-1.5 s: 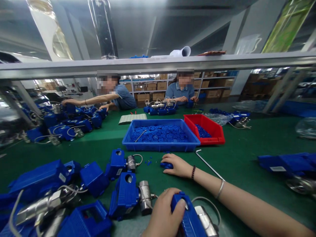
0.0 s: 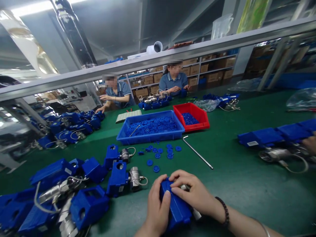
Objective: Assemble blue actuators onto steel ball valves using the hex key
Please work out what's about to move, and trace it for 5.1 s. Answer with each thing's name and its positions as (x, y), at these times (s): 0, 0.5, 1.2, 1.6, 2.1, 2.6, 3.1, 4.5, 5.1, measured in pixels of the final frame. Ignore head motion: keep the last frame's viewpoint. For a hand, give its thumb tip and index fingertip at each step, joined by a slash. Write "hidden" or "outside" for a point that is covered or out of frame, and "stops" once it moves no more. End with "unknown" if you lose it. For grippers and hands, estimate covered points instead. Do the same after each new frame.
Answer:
blue actuator with steel ball valve: (176, 204) (186, 203) (187, 202) (187, 203) (186, 206) (184, 205) (184, 204) (185, 205) (185, 207)
steel hex key: (197, 153) (197, 153) (197, 153) (194, 148) (202, 222) (197, 214) (197, 218) (177, 175) (180, 177)
round blue plastic cap: (169, 184) (177, 184) hidden hidden hidden hidden hidden hidden hidden
left hand: (166, 190)/(165, 177) (186, 213)/(182, 186) (196, 231)/(185, 189) (190, 236)/(186, 191) outside/(176, 180) outside/(176, 180) (191, 234)/(176, 180) (177, 195)/(179, 186) (177, 196)/(183, 190)
right hand: (171, 188)/(171, 191) (178, 187)/(183, 191) (185, 167)/(184, 163) (194, 149)/(195, 151) (193, 207)/(178, 200) (188, 207)/(175, 201) (187, 207)/(177, 201) (183, 188)/(179, 187) (182, 192)/(181, 190)

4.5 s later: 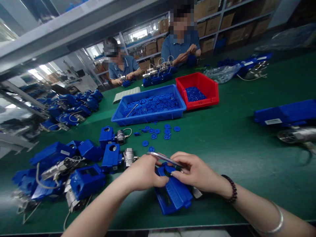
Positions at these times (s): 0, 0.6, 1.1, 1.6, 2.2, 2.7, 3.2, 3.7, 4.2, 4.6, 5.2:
steel hex key: (168, 160) (179, 165) (179, 164) (179, 163) (180, 164) (179, 163) (179, 164) (179, 163) (175, 165) (171, 165) (172, 162)
left hand: (165, 180)/(170, 170) (164, 182)/(173, 174) (163, 182)/(173, 171) (164, 183)/(171, 172) (161, 183)/(168, 174) (161, 183)/(170, 173) (162, 182)/(168, 173) (162, 173)/(172, 171) (152, 172)/(159, 157) (152, 162)/(153, 167) (162, 182)/(163, 181)
right hand: (172, 173)/(169, 172) (171, 177)/(171, 174) (171, 178)/(172, 175) (171, 178)/(173, 175) (171, 179)/(174, 176) (172, 180)/(174, 177) (172, 179)/(175, 177) (172, 179)/(171, 175) (171, 181)/(165, 174) stops

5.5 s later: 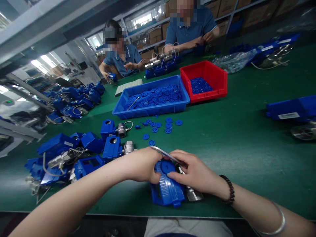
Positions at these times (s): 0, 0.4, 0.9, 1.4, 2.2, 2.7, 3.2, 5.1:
blue actuator with steel ball valve: (168, 184) (168, 185) (168, 186) (167, 187) (169, 188) (173, 189) (172, 190) hidden
steel hex key: (169, 155) (170, 156) (168, 155) (168, 156) (170, 154) (190, 161) (182, 153) (127, 213)
left hand: (160, 177)/(169, 166) (159, 176)/(165, 166) (162, 171)/(164, 165) (157, 159)/(156, 161) (167, 202)/(171, 174) (174, 219)/(172, 178) (176, 222)/(173, 177) unknown
right hand: (169, 173)/(165, 165) (169, 174)/(166, 166) (169, 175)/(165, 167) (169, 176)/(165, 166) (171, 170)/(168, 163) (190, 160)/(187, 165) (178, 152)/(180, 160) (113, 193)/(117, 189)

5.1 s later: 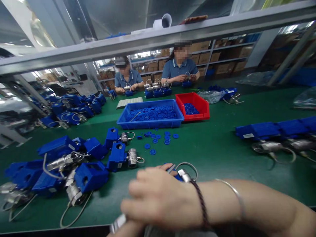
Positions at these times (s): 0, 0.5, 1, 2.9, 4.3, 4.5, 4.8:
blue actuator with steel ball valve: hidden (171, 184) (176, 185) (175, 165) hidden (189, 177) (188, 175)
steel hex key: (143, 201) (200, 172) (146, 157) (156, 178) (191, 137) stops
round blue plastic cap: hidden hidden hidden hidden (173, 132) (170, 133) (182, 165)
right hand: (131, 183)/(132, 182) (203, 161)/(203, 166) (155, 147)/(152, 142) (140, 194)/(135, 184) (173, 135)/(171, 133) (169, 135)/(168, 136) (181, 163)/(182, 164)

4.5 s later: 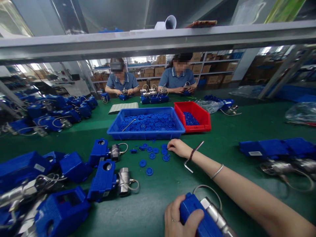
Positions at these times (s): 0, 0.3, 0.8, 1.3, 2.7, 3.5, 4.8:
blue actuator with steel ball valve: (199, 217) (205, 227) (205, 231) (206, 231) (229, 159) (242, 158) (242, 158)
blue actuator with steel ball valve: (103, 180) (103, 180) (103, 180) (103, 180) (106, 181) (181, 227) (188, 227)
steel hex key: (194, 155) (194, 155) (194, 155) (194, 155) (194, 155) (194, 155) (191, 184)
round blue plastic cap: (170, 147) (190, 199) (191, 198) (190, 197) hidden hidden hidden
round blue plastic cap: hidden (150, 171) (150, 171) (150, 171) (150, 171) (179, 183) hidden
left hand: (187, 216)/(181, 198) outside/(186, 204) outside/(186, 205) outside/(182, 200) (106, 172)/(104, 161) outside/(168, 202) outside/(191, 208)
right hand: (168, 149)/(167, 150) (189, 197)/(190, 196) (196, 209)/(180, 192) (200, 217)/(185, 197) (226, 157)/(220, 156) (174, 183)/(170, 180) (193, 193)/(182, 196)

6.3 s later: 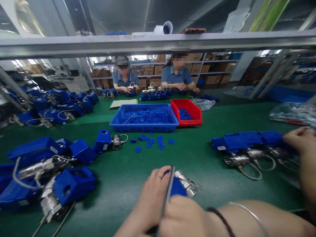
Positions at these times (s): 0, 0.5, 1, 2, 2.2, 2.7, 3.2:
blue actuator with steel ball valve: (177, 189) (175, 189) (168, 172) (176, 184) (177, 186) (178, 188) (176, 173)
steel hex key: hidden (186, 165) (148, 199) (152, 154) (153, 151) (202, 179) hidden
left hand: (176, 200)/(175, 176) (176, 206)/(175, 176) (183, 199)/(175, 177) (180, 192)/(175, 177) (182, 200)/(178, 180) (185, 200)/(179, 181) (179, 189)/(173, 179)

